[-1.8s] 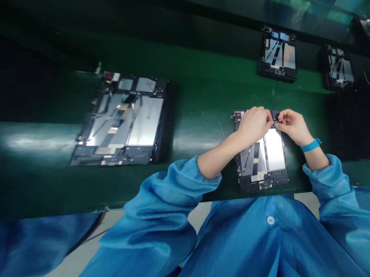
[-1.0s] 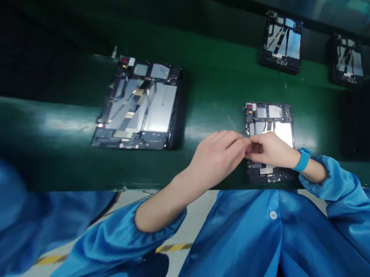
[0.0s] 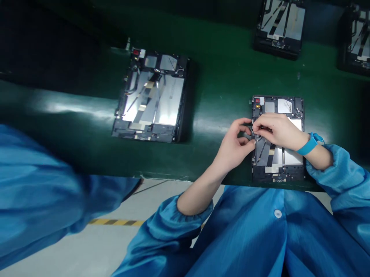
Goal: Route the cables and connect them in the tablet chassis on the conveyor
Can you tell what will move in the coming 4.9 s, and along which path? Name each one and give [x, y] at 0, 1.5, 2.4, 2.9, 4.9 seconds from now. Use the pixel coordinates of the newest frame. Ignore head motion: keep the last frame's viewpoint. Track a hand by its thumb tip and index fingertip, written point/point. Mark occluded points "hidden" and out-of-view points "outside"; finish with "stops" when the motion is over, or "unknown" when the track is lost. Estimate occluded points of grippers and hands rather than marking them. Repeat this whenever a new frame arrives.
open tablet chassis: [278, 140] [276, 141] [280, 144] [137, 84] [127, 90]
open tablet chassis: [280, 25] [280, 25] [280, 25] [280, 25] [288, 4]
left hand: [255, 143]/[251, 123] [252, 123]/[247, 107] [261, 138]/[260, 122] [94, 59]/[92, 36] unknown
right hand: [256, 129]/[255, 135] [258, 109]/[254, 106] [291, 142]/[300, 118] [326, 71]/[332, 69] [293, 20]/[297, 25]

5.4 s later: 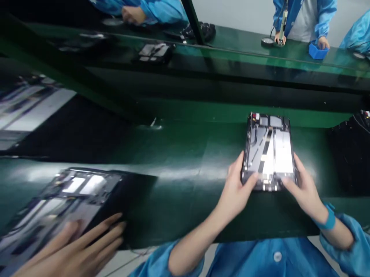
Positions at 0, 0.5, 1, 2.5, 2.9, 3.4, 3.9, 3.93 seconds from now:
open tablet chassis: [269, 152] [275, 189] [275, 185] [272, 181] stops
left hand: [256, 171]/[248, 148] [253, 165]/[249, 168] [246, 161]/[246, 165] [251, 172]/[247, 168] [249, 169]/[249, 168] [252, 161]/[250, 169] [264, 179]/[264, 178] [264, 179]/[265, 178]
right hand: [281, 174]/[290, 149] [275, 146]/[279, 146] [268, 155]/[267, 159] [274, 171]/[269, 178] [275, 171]/[270, 179] [277, 173]/[271, 180] [285, 163]/[280, 167] [285, 164]/[280, 169]

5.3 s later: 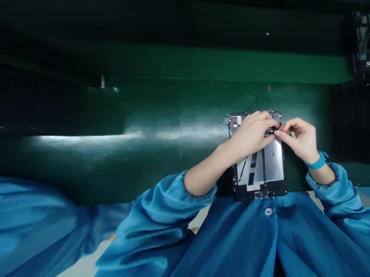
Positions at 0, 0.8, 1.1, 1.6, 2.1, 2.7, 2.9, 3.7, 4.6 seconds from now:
open tablet chassis: [258, 155] [256, 155] [256, 155] [255, 157] [246, 158] [255, 154] stops
left hand: [272, 132]/[274, 132] [269, 129]/[271, 133] [269, 129]/[271, 133] [220, 127]/[221, 132] [226, 155]/[222, 157] [241, 176]/[233, 171] [239, 175]/[232, 171] [237, 162]/[227, 161] [235, 144]/[225, 141]
right hand: [274, 132]/[282, 132] [274, 133]/[277, 127] [276, 132]/[277, 128] [277, 130]/[279, 124] [240, 163]/[236, 166] [236, 158]/[237, 163] [235, 155]/[236, 161] [238, 145]/[236, 153] [239, 132]/[235, 136]

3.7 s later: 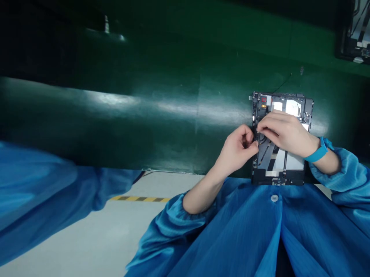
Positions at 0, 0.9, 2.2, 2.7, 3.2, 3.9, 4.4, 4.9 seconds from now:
open tablet chassis: [281, 140] [281, 140] [281, 141] [278, 141] [277, 140] [228, 127] [150, 105] [150, 105]
open tablet chassis: [357, 31] [357, 31] [357, 31] [357, 31] [357, 31] [357, 31] [357, 31] [305, 5]
left hand: [257, 145]/[247, 143] [256, 126]/[248, 121] [262, 117]/[250, 114] [257, 136]/[248, 123] [255, 135]/[246, 123] [208, 118]/[188, 91] [236, 40]/[229, 32] [264, 68]/[248, 42]
right hand: [262, 127]/[257, 135] [264, 115]/[259, 118] [272, 113]/[265, 111] [271, 113]/[262, 112] [268, 112]/[259, 109] [284, 111]/[318, 69] unknown

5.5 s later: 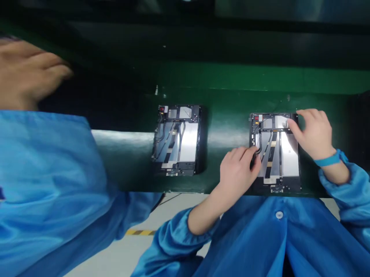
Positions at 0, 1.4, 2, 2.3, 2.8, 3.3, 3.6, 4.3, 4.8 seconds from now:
left hand: [256, 156]/[257, 152] [254, 137]/[250, 132] [255, 137]/[249, 131] [255, 139]/[248, 132] [254, 134]/[251, 133] [254, 128]/[252, 134] [256, 129]/[254, 133] [280, 133]/[279, 134] [284, 130]/[284, 133]
right hand: [290, 120]/[294, 118] [276, 139]/[271, 143] [277, 139]/[271, 143] [277, 139]/[272, 143] [282, 139]/[277, 144] [284, 139]/[281, 143] [293, 129]/[289, 131] [296, 133]/[298, 131] [296, 133]/[300, 132]

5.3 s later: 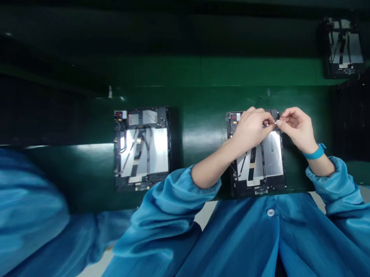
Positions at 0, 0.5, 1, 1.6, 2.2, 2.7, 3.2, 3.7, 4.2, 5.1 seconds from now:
left hand: [272, 125]/[272, 128] [269, 123]/[270, 127] [270, 123]/[270, 128] [219, 163]/[225, 161] [238, 168]/[230, 144] [239, 170]/[230, 147] [238, 157]/[229, 143] [238, 157]/[228, 143] [234, 149]/[227, 139] [240, 130]/[226, 126]
right hand: [274, 124]/[281, 120] [271, 129]/[279, 120] [274, 128]/[279, 121] [246, 154]/[242, 149] [241, 156]/[240, 161] [236, 149]/[234, 156] [237, 144]/[235, 149] [239, 133]/[233, 140] [238, 131]/[232, 136] [245, 126]/[237, 125]

